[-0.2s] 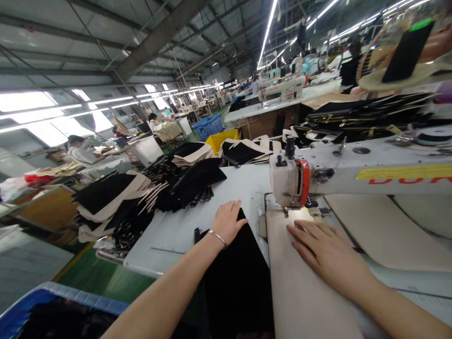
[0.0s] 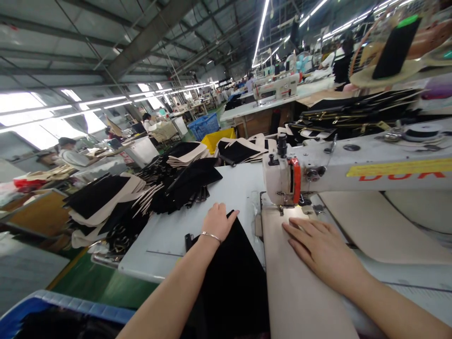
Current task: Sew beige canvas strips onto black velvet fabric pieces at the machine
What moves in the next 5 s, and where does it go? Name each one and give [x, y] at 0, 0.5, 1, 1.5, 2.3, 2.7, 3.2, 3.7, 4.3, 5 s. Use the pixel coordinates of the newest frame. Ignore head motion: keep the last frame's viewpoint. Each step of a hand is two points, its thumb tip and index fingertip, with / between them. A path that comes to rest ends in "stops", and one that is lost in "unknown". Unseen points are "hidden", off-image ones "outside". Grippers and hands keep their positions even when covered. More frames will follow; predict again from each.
beige canvas panel: [300, 281] [301, 283] [316, 289] [319, 290] [316, 295] [318, 279] [312, 270] [306, 245] [301, 225] [301, 224]
black velvet piece with zipper: [233, 278] [189, 262] [268, 274] [271, 274] [268, 270] [266, 269] [261, 252] [259, 227] [254, 204] [254, 203]
left hand: [238, 213]/[229, 214] [177, 179]/[187, 192] [278, 219]/[277, 219] [275, 214]/[275, 216] [281, 245]/[286, 231] outside/[307, 330] [293, 299]/[304, 276] [289, 287]/[299, 284] [283, 249]/[292, 246] [281, 245]/[290, 242]
right hand: [294, 242]/[285, 226] [295, 241]/[285, 226] [292, 242]/[286, 223] [291, 242]/[285, 221] [296, 255]/[290, 234] outside/[316, 326] unknown

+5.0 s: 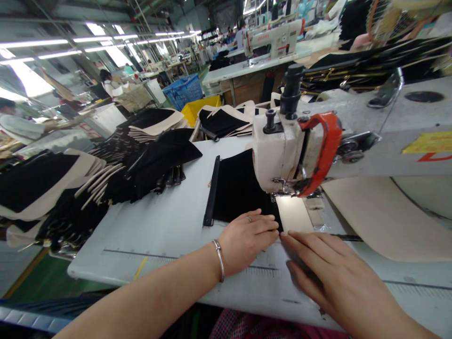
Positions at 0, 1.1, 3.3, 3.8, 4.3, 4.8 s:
beige canvas panel: [294, 213] [293, 201] [43, 193] stops
black velvet piece with zipper: [238, 191] [239, 171] [13, 181] stops
beige canvas panel: [385, 221] [385, 221] [381, 207] outside [302, 308] [299, 294]
left hand: [270, 241]/[280, 236] [266, 207]/[272, 207] [127, 208]/[117, 190] [295, 292]/[328, 287] [285, 254]/[286, 228] [276, 231]/[281, 212]
right hand: [296, 264]/[284, 239] [284, 229]/[277, 206] [362, 232]/[360, 208] unknown

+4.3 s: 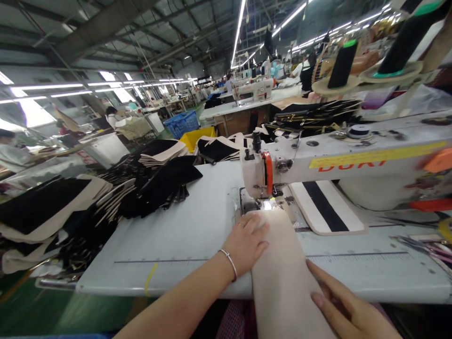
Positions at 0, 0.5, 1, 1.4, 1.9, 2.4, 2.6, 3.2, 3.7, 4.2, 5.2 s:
beige canvas panel: [282, 278] [280, 268] [267, 250] [267, 248] [270, 256] [279, 278] [283, 281] [293, 270] [292, 265] [292, 270] [286, 253]
black velvet piece with zipper: [167, 180] [167, 180] [167, 180] [175, 177] [189, 201] [226, 253] [225, 268] [251, 275] [250, 274] [251, 276] [243, 258]
left hand: [271, 245]/[271, 226] [264, 230]/[267, 215] [172, 195]/[165, 187] [171, 179]/[178, 168] [192, 206]/[200, 196] [243, 226]/[248, 213] [250, 224]/[244, 219] [255, 211]/[259, 209] [259, 217]/[263, 216] [258, 227]/[264, 219] [273, 274]/[278, 248]
right hand: [320, 296]/[310, 267] [305, 266]/[300, 246] [280, 244]/[274, 229] [276, 240]/[268, 224] [274, 238]/[268, 224] [274, 236]/[266, 220] [277, 235]/[267, 217] [271, 239]/[265, 219] stops

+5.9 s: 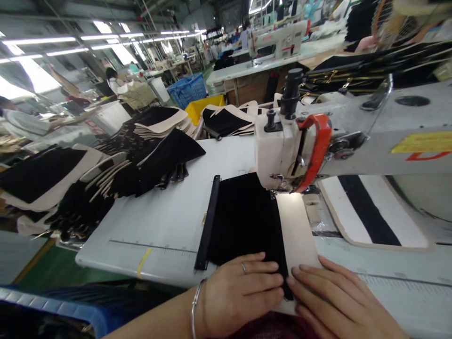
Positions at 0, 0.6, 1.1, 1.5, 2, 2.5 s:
beige canvas panel: [298, 235] [293, 215] [290, 204] [290, 199] stops
black velvet piece with zipper: [244, 224] [242, 198] [239, 180] [240, 167] [238, 166] [237, 165]
left hand: [274, 309]/[284, 302] [272, 256]/[278, 253] [267, 225]/[275, 221] [264, 205]/[272, 204] [263, 199]/[271, 202] [262, 200]/[270, 201]
right hand: [303, 313]/[289, 287] [300, 270]/[283, 247] [288, 241]/[279, 220] [283, 226]/[276, 207] [282, 222]/[278, 204] [282, 221]/[277, 205]

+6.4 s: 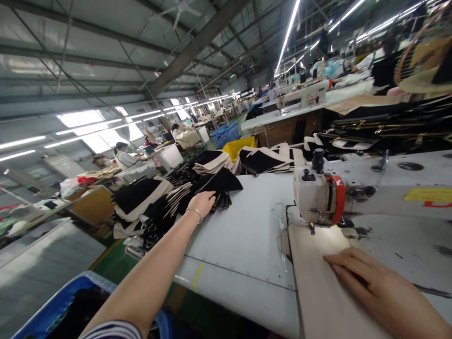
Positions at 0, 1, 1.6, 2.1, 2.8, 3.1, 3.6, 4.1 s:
beige canvas panel with striped back: [325, 287] [345, 317] [372, 324] [376, 332] [366, 321] [369, 324] [360, 298] [351, 287]
black velvet piece with zipper: [218, 185] [237, 272] [304, 303] [309, 307] [298, 298] [301, 299] [292, 286] [292, 274]
left hand: [216, 198]/[216, 192] [248, 206]/[250, 207] [308, 235]/[309, 235] [307, 230]/[308, 235] [311, 250]/[317, 240] [310, 251]/[317, 240] outside [328, 314]/[339, 287]
right hand: [340, 275]/[327, 261] [331, 264]/[318, 243] [328, 266]/[320, 241] [325, 265]/[318, 238] [325, 267]/[319, 239] [331, 274]/[323, 249] outside outside

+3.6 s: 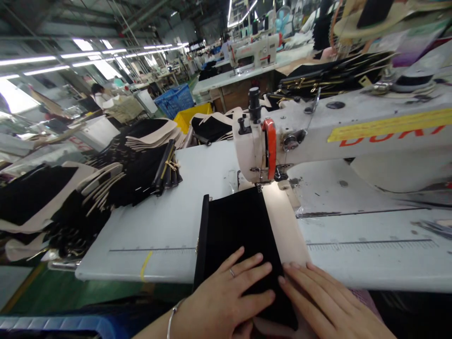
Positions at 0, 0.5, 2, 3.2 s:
beige canvas panel with striped back: [288, 240] [284, 234] [275, 199] [274, 191]
black velvet piece with zipper: [239, 247] [239, 236] [230, 184] [226, 166]
left hand: [257, 322]/[279, 300] [267, 258]/[276, 234] [259, 221]/[267, 217] [254, 196]/[261, 195]
right hand: [306, 321]/[286, 284] [299, 303]/[282, 277] [279, 236]/[270, 220] [270, 211]/[264, 194]

